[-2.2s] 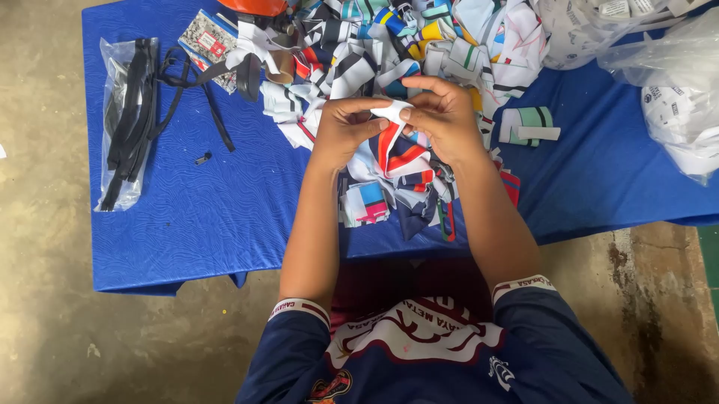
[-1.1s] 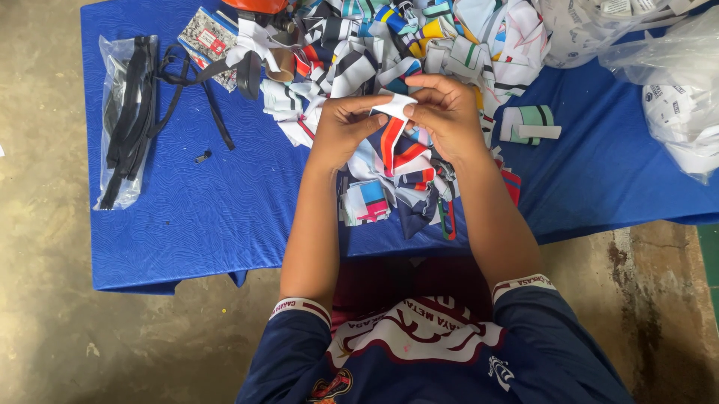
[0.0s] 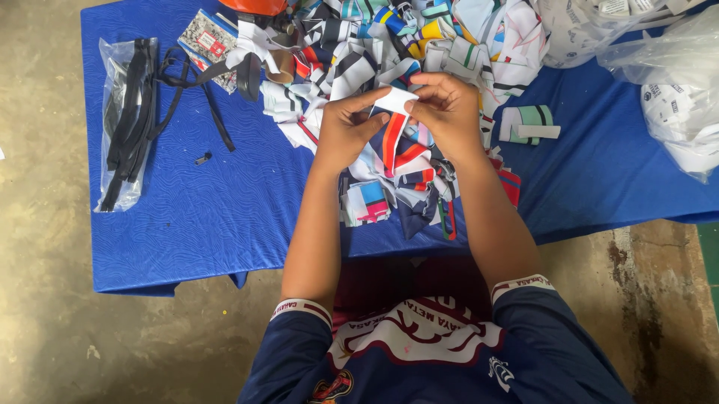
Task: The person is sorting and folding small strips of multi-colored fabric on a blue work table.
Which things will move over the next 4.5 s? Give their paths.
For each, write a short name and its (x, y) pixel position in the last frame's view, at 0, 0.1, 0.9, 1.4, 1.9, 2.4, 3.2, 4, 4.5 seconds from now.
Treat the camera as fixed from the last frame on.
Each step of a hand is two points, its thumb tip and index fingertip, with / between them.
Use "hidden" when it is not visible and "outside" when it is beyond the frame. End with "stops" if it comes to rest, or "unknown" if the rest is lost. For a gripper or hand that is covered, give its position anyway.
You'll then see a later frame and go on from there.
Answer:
navy, orange and white striped fabric strip: (395, 131) (396, 131) (393, 131) (396, 140) (399, 131) (417, 113) (394, 76) (383, 91) (388, 98)
left hand: (388, 117)/(390, 90) (389, 116)/(389, 90) (387, 118)/(388, 93) (390, 127)/(397, 105) (374, 112)/(376, 76) (425, 150)/(441, 139) (389, 109)/(388, 70) (407, 126)/(402, 69) (415, 125)/(402, 72)
right hand: (405, 104)/(410, 80) (405, 104)/(410, 81) (415, 95)/(414, 77) (395, 116)/(399, 80) (403, 103)/(411, 75) (422, 84)/(435, 65) (426, 86)/(439, 68) (428, 84)/(441, 70) (422, 88)/(435, 74)

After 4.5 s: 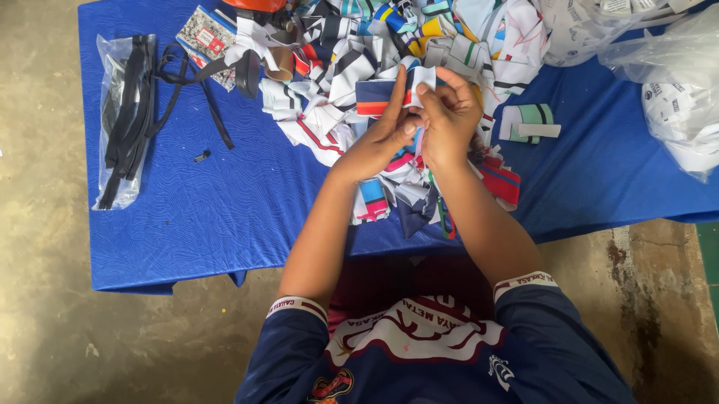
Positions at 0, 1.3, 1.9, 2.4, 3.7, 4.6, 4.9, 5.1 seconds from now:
navy, orange and white striped fabric strip: (388, 95) (357, 88) (353, 86) (355, 85) (342, 87) (322, 87) (315, 86) (310, 85)
large scissors with fabric-wrapped handle: hidden (441, 150) (430, 138) (422, 128) (416, 102) (395, 122) stops
light blue and pink fabric strip: (413, 144) (423, 121) (384, 128) (365, 129) stops
left hand: (415, 123)/(402, 69) (369, 93)/(351, 65) (364, 92)/(351, 64) (364, 90)/(349, 63) (350, 90)/(329, 59) (329, 85)/(301, 58) (321, 83)/(290, 57) (315, 81)/(284, 55)
right hand: (422, 86)/(435, 71) (439, 93)/(440, 80) (399, 130)/(390, 99) (437, 149)/(431, 109) (419, 143)/(424, 90) (421, 171)/(411, 118) stops

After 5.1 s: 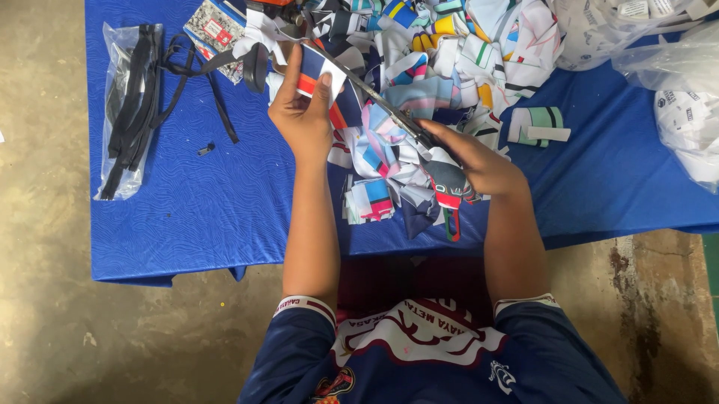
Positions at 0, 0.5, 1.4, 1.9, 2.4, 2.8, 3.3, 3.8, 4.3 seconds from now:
navy, orange and white striped fabric strip: (321, 80) (315, 81) (314, 82) (314, 81) (314, 82) (315, 81) (314, 82) (353, 84) (376, 96)
large scissors with fabric-wrapped handle: (404, 123) (402, 126) (402, 128) (401, 127) (399, 126) (402, 128) (405, 121) (437, 123) (431, 162)
left hand: (327, 76)/(297, 48) (320, 76)/(289, 48) (320, 78)/(292, 49) (318, 78)/(291, 49) (317, 77)/(289, 49) (320, 79)/(292, 49) (318, 79)/(289, 50) (364, 92)/(345, 56) (385, 103)/(375, 67)
right hand: (432, 176)/(422, 121) (431, 177)/(420, 126) (433, 174)/(422, 126) (432, 173)/(422, 126) (430, 173)/(418, 127) (431, 178)/(421, 129) (433, 173)/(426, 125) (452, 132)/(445, 124) (405, 95)/(390, 67)

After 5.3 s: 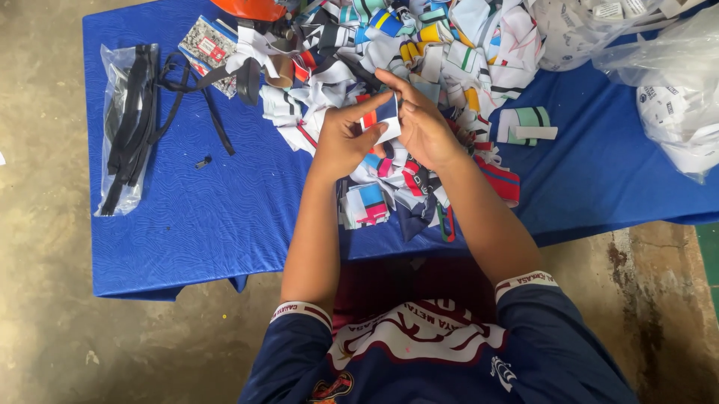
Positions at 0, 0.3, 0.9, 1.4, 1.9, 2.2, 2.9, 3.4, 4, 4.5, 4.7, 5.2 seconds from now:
navy, orange and white striped fabric strip: (382, 117) (387, 104) (403, 86) (413, 93) (419, 97) (426, 104) (420, 113) (434, 98) (392, 123) (394, 117) stops
left hand: (386, 125)/(394, 95) (386, 134)/(407, 111) (388, 136)/(410, 122) (396, 139)/(404, 131) (398, 146)/(406, 141) (401, 150)/(411, 142) (397, 165)/(410, 159) (384, 129)/(385, 90) (377, 110)/(387, 148) (400, 130)/(398, 122) stops
right hand: (403, 104)/(378, 73) (431, 99)/(392, 82) (462, 90)/(432, 46) (449, 95)/(453, 57) (456, 89)/(468, 66) (460, 82)/(470, 64) (448, 76)/(449, 58) (466, 68)/(476, 49) (389, 113)/(387, 96) (394, 107)/(389, 90) (400, 110)/(391, 89) (405, 111)/(385, 88)

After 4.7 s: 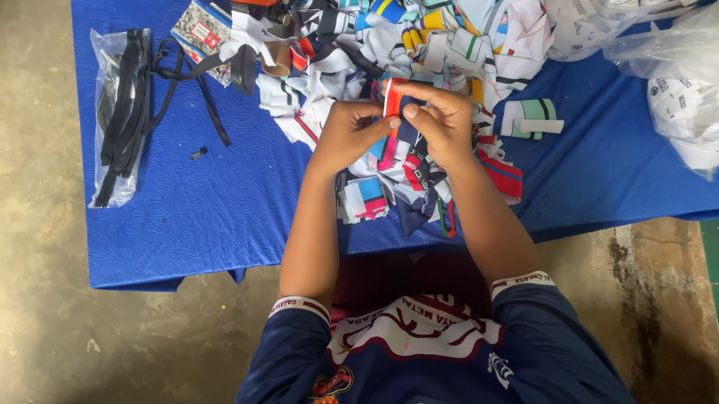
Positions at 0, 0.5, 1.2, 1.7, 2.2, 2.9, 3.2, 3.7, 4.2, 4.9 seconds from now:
navy, orange and white striped fabric strip: (398, 110) (394, 109) (392, 110) (377, 104) (372, 103) (384, 99) (387, 98) (415, 99) (419, 104) (426, 118)
left hand: (400, 121)/(399, 118) (397, 120)/(398, 117) (398, 127)/(398, 130) (377, 106)/(376, 96) (375, 100)/(375, 103) (384, 113)/(389, 110) (390, 119)/(393, 118) (408, 140)/(415, 139) (411, 151)/(399, 157) (412, 167)/(392, 170)
right hand: (402, 102)/(393, 80) (408, 104)/(387, 79) (401, 106)/(386, 83) (413, 92)/(402, 73) (410, 99)/(388, 94) (407, 91)/(372, 114) (402, 95)/(411, 107) (430, 74)/(427, 85) (426, 81)/(408, 63) (440, 72)/(430, 64)

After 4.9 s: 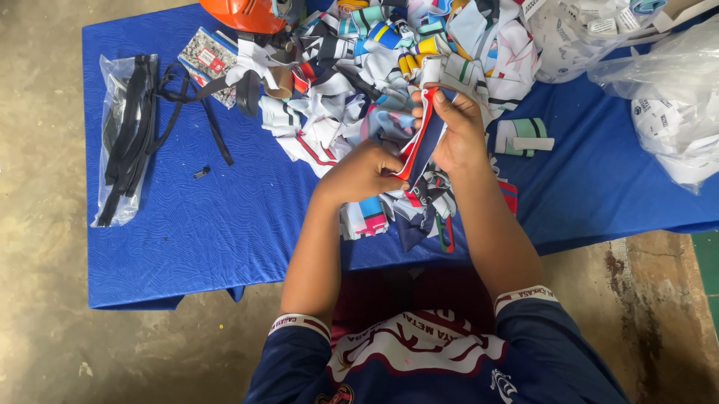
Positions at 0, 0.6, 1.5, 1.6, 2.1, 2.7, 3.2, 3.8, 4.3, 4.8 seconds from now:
navy, orange and white striped fabric strip: (422, 137) (433, 126) (417, 146) (419, 145) (412, 141) (392, 155) (392, 141) (364, 155) (371, 137) (388, 144)
left hand: (409, 184)/(391, 186) (401, 157)/(409, 152) (411, 152)/(412, 162) (408, 159)/(407, 160) (419, 131)/(426, 137) (384, 105)/(394, 123) (390, 102)/(396, 119) (311, 94)/(322, 89) (355, 99)/(364, 89) (366, 111)/(383, 113)
right hand: (434, 94)/(424, 86) (454, 83)/(445, 71) (424, 100)/(415, 91) (424, 99)/(415, 90) (414, 96)/(404, 88) (386, 133)/(375, 130) (425, 142)/(410, 136) (422, 199)/(413, 206) (394, 145)/(387, 139) (387, 121)/(390, 115)

